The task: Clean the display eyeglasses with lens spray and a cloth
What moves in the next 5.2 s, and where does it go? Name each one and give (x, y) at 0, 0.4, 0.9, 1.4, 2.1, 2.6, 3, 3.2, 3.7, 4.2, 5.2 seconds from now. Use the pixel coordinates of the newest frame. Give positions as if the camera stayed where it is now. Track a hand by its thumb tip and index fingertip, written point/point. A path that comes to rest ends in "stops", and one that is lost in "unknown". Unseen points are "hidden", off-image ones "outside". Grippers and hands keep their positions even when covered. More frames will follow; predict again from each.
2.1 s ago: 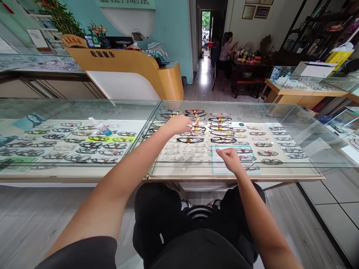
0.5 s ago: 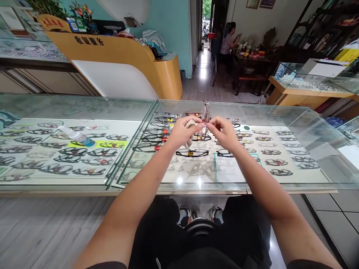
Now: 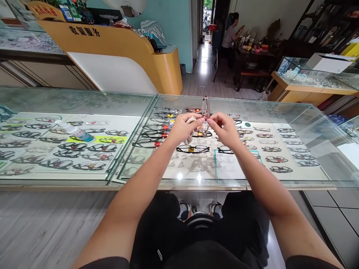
thin metal-framed eyeglasses with red tag: (205, 115) (204, 113) (205, 113) (204, 113) (202, 115) (206, 120) (182, 99) (181, 100) (206, 114) (217, 110) (221, 108)
beige cleaning cloth: (190, 129) (189, 128) (190, 128) (189, 127) (186, 120) (192, 125) (174, 116) (173, 116) (191, 122) (169, 166) (169, 166)
left hand: (207, 120)/(204, 120) (205, 117)/(202, 118) (206, 118)/(203, 118) (204, 117)/(201, 117) (198, 121)/(197, 123) (205, 122)/(201, 124) (183, 103)/(185, 106) (182, 102)/(183, 105) (208, 120)/(205, 119) (171, 153)/(172, 147) (124, 145)/(120, 139)
right hand: (206, 120)/(211, 125) (221, 110)/(220, 123) (206, 121)/(209, 126) (209, 118)/(211, 124) (233, 105)/(230, 106) (210, 121)/(208, 113) (212, 120)/(217, 122) (208, 123)/(214, 125) (198, 130)/(200, 111) (205, 123)/(205, 110) (210, 122)/(210, 111)

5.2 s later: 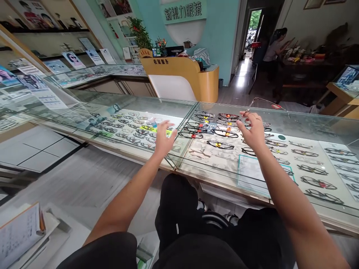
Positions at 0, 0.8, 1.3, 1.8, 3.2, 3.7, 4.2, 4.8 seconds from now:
thin metal-framed eyeglasses with red tag: (248, 111) (255, 108) (246, 111) (232, 118) (244, 113) (245, 114) (246, 114) (248, 112)
small white lens spray bottle: (163, 129) (180, 108) (210, 107) (219, 117) (198, 99) (171, 112) (173, 112) (175, 113)
left hand: (175, 131)/(173, 126) (184, 104)/(183, 109) (201, 89)/(211, 114) (225, 108)/(220, 125) (207, 96)/(207, 102) (172, 110)/(170, 110) unknown
right hand: (238, 122)/(239, 114) (245, 117)/(244, 112) (242, 118)/(237, 117) (232, 125)/(226, 125) (243, 117)/(235, 117) (244, 118)/(236, 117) (244, 118)/(237, 117) (247, 116)/(239, 116)

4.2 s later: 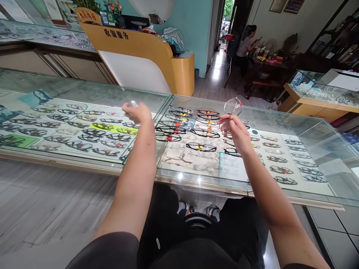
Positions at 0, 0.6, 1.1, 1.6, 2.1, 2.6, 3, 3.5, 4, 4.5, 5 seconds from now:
thin metal-framed eyeglasses with red tag: (231, 115) (234, 113) (234, 114) (237, 114) (224, 121) (222, 123) stops
beige cleaning cloth: (176, 159) (181, 158) (192, 136) (204, 128) (216, 120) (218, 121) (216, 120) (214, 122) stops
right hand: (230, 120)/(221, 119) (233, 118)/(223, 118) (234, 118)/(224, 117) (237, 117)/(227, 119) (226, 125)/(216, 130) (222, 127)/(214, 134) (221, 127)/(214, 135) (218, 128)/(212, 139) (221, 126)/(215, 135) stops

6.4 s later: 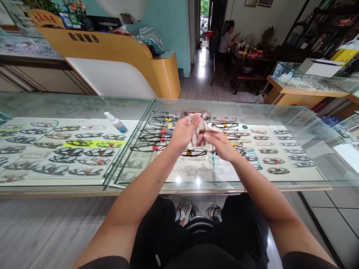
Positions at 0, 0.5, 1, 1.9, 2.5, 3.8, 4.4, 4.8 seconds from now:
thin metal-framed eyeglasses with red tag: (205, 132) (204, 131) (214, 122) (201, 127) (206, 126) (209, 128) (212, 124) (213, 124)
beige cleaning cloth: (197, 129) (197, 129) (195, 122) (181, 153) (201, 142) (206, 144) (212, 143) (210, 144)
left hand: (203, 115)/(202, 127) (206, 120)/(202, 126) (190, 105)/(194, 115) (187, 118)/(185, 125) (208, 132)/(201, 137) (215, 140)/(206, 142) (220, 140)/(215, 137) (218, 131)/(214, 132)
right hand: (203, 133)/(200, 145) (203, 133)/(199, 144) (216, 125)/(206, 132) (208, 137)/(197, 134) (208, 127)/(208, 129) (211, 129)/(213, 133) (214, 125)/(216, 129) (214, 125)/(214, 128)

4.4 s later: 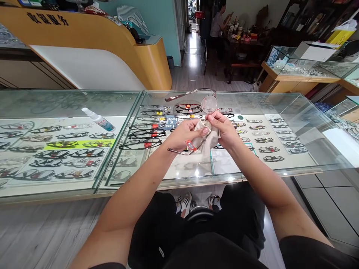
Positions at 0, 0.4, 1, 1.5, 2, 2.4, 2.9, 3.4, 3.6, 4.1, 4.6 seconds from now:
thin metal-framed eyeglasses with red tag: (206, 117) (207, 116) (207, 117) (206, 117) (209, 113) (207, 117) (234, 108) (216, 116) (213, 116) (207, 115) (204, 114)
beige cleaning cloth: (206, 137) (205, 138) (204, 136) (203, 136) (201, 130) (190, 124) (172, 112) (187, 125) (190, 131) (194, 135) (196, 134)
left hand: (215, 133)/(209, 130) (213, 123)/(209, 125) (212, 123)/(204, 129) (210, 125)/(206, 122) (203, 115)/(204, 120) (190, 107)/(189, 111) (166, 91)/(167, 99) (188, 106)/(187, 111) (195, 111)/(194, 118) (203, 123)/(202, 127) (202, 120)/(201, 131)
right hand: (208, 117)/(210, 121) (207, 117)/(208, 121) (207, 117)/(208, 120) (206, 117)/(206, 119) (211, 112)/(210, 116) (208, 116)/(209, 120) (232, 104)/(232, 101) (217, 115)/(213, 112) (216, 117)/(210, 112) (213, 123)/(202, 114) (210, 123)/(201, 111)

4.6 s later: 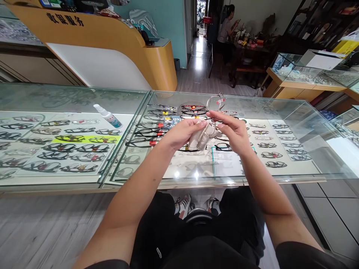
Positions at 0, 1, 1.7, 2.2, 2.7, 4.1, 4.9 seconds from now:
right hand: (217, 125)/(209, 113) (203, 139)/(201, 111) (203, 138)/(200, 111) (204, 135)/(204, 108) (206, 131)/(209, 106) (205, 134)/(205, 108) (205, 134)/(205, 109)

